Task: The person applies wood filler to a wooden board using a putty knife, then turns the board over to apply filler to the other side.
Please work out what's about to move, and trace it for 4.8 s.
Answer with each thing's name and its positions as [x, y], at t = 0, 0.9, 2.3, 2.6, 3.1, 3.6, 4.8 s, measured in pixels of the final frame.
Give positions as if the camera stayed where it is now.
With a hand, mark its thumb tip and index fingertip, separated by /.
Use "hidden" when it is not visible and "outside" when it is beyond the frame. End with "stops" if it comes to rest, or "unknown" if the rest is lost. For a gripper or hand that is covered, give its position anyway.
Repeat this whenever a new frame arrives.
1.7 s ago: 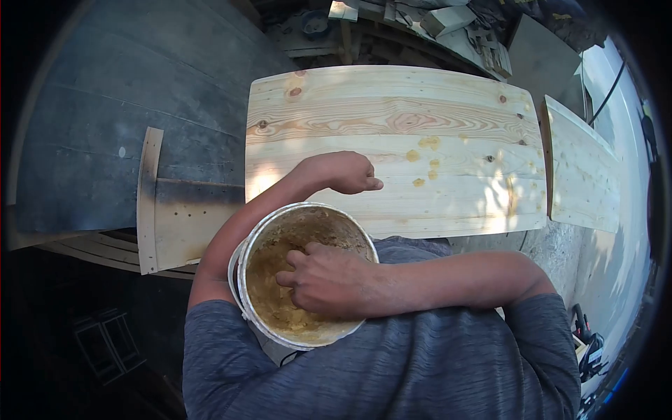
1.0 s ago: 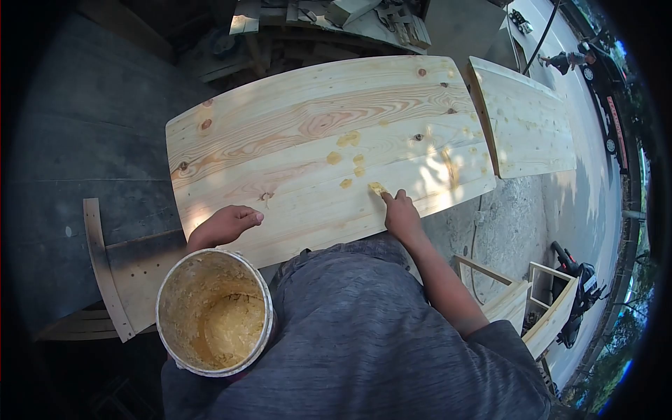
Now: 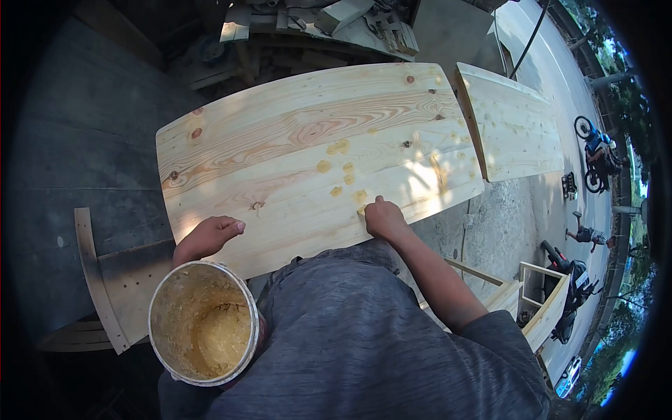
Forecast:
white and red bucket of wood filler: [205, 323] [201, 324] [272, 392] [279, 385] [274, 386] [273, 388] [271, 381]
putty knife: [363, 212] [361, 231] [430, 232] [440, 230] [437, 219] [426, 216] [439, 211]
left hand: [243, 225]/[240, 227] [241, 226]/[236, 229] [271, 296]/[271, 297] [287, 286]/[282, 289] [289, 297]/[277, 298] [284, 298]/[273, 300] [281, 291]/[272, 294]
right hand: [371, 215]/[371, 213] [371, 243]/[370, 239] [438, 246]/[435, 237] [444, 244]/[442, 232] [444, 232]/[439, 220] [430, 231]/[428, 221] [443, 227]/[442, 219]

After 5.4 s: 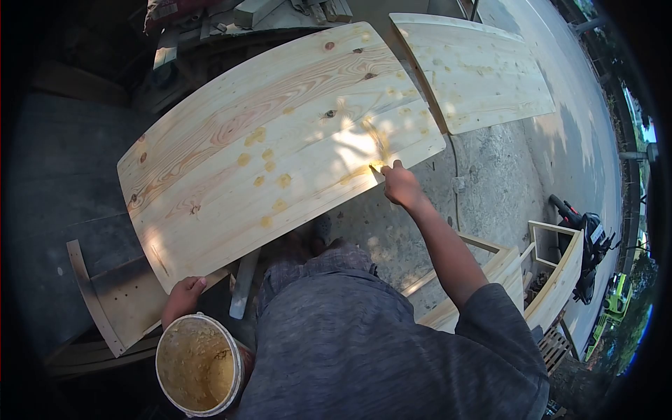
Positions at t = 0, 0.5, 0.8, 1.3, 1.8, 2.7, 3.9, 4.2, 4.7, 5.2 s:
white and red bucket of wood filler: [202, 364] [199, 362] [200, 362] [203, 364] [203, 367] [179, 349] [185, 330] [186, 332] [192, 339] [196, 339]
putty knife: [380, 170] [384, 168] [387, 171] [400, 162] [341, 200] [284, 231] [299, 232] [302, 227] [316, 205] [308, 203]
left hand: [203, 280]/[202, 285] [200, 278]/[200, 283] [200, 278]/[198, 284] [202, 279]/[202, 282] [195, 281]/[196, 284] [188, 285]/[182, 276] [208, 297]/[202, 279] [209, 289]/[197, 275] stops
right hand: [389, 186]/[387, 180] [393, 183]/[389, 174] [401, 179]/[396, 175] [413, 174]/[407, 168] [352, 208]/[353, 208] [292, 247]/[292, 236] [293, 253]/[301, 240] [294, 238]/[303, 230] [315, 218]/[322, 207] [306, 214]/[314, 211]

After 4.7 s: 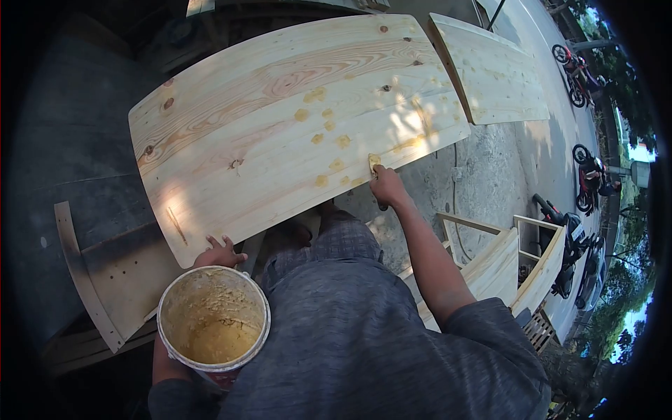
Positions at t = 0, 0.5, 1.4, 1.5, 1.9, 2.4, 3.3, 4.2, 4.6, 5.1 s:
white and red bucket of wood filler: [214, 322] [219, 321] [223, 325] [224, 326] [237, 322] [255, 323] [259, 240] [391, 90] stops
putty knife: [376, 168] [373, 164] [392, 157] [385, 176] [335, 192] [313, 179] [262, 150] [461, 94] [248, 173] [219, 234]
left hand: [244, 254]/[222, 238] [247, 258]/[223, 238] [247, 257]/[224, 238] [246, 256]/[223, 238] [244, 254]/[222, 238] [243, 252]/[221, 237] [194, 158]/[178, 147] [173, 273]/[167, 288] [264, 226]/[233, 218] [252, 310]/[256, 317]
right hand: [376, 179]/[379, 171] [373, 173]/[376, 172] [393, 170]/[395, 161] [392, 183]/[389, 177] [345, 200]/[337, 191] [233, 337]/[236, 332] [275, 189]/[279, 175] [444, 97]/[448, 101] [263, 186]/[256, 174] [240, 236]/[228, 233]

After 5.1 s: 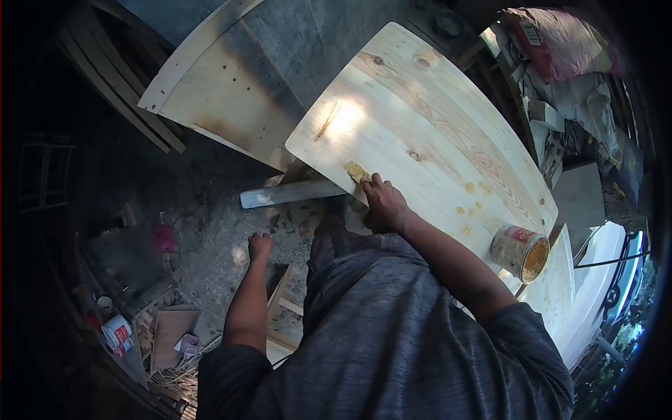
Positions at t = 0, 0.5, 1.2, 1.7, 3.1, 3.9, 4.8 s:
putty knife: [360, 176] [355, 174] [327, 135] [312, 133] [306, 131] [325, 122] [324, 99]
left hand: [266, 232]/[258, 238] [300, 199]/[309, 205] [287, 152]/[297, 153] [287, 156]/[298, 156] [288, 155]/[297, 151] [288, 157]/[301, 155] [287, 160]/[302, 166]
right hand: [373, 199]/[367, 185] [362, 206]/[364, 191] [341, 148]/[337, 141] [324, 149]/[322, 143] [321, 140]/[316, 138] [339, 124]/[337, 124] [336, 100]/[335, 100]

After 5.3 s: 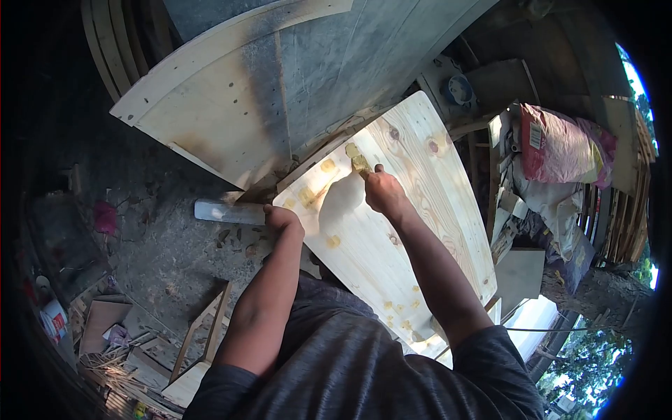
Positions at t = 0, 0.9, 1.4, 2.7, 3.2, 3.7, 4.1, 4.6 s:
putty knife: [361, 166] [358, 151] [361, 150] [408, 150] [397, 133] [392, 152] [384, 160] [383, 152]
right hand: [373, 186]/[366, 176] [373, 166]/[364, 161] [374, 165]/[368, 162] [417, 168]/[412, 152] [410, 147]/[401, 142] [413, 162]/[395, 153] [396, 181]/[391, 179] [401, 162]/[389, 158]

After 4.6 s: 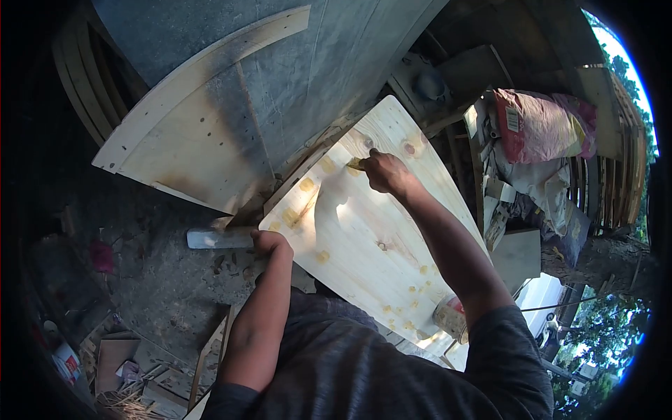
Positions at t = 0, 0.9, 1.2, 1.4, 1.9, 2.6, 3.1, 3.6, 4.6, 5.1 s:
putty knife: [358, 164] [347, 189] [341, 188] [355, 228] [445, 327] hidden hidden [475, 325] [416, 257] [417, 264]
left hand: [254, 233]/[262, 236] [252, 231]/[267, 233] [251, 231]/[264, 234] [251, 229]/[263, 233] [265, 231]/[266, 223] [301, 292]/[293, 293] [293, 291]/[282, 287] [369, 252]/[342, 227] [376, 260]/[341, 224] [375, 260]/[339, 222]
right hand: [376, 171]/[364, 168] [359, 202]/[357, 201] [356, 199]/[354, 197] [372, 233]/[366, 231] [445, 341]/[445, 330] [454, 323]/[452, 322] [449, 321]/[450, 317] [476, 333]/[471, 336] [418, 273]/[416, 267] [422, 270]/[418, 268]

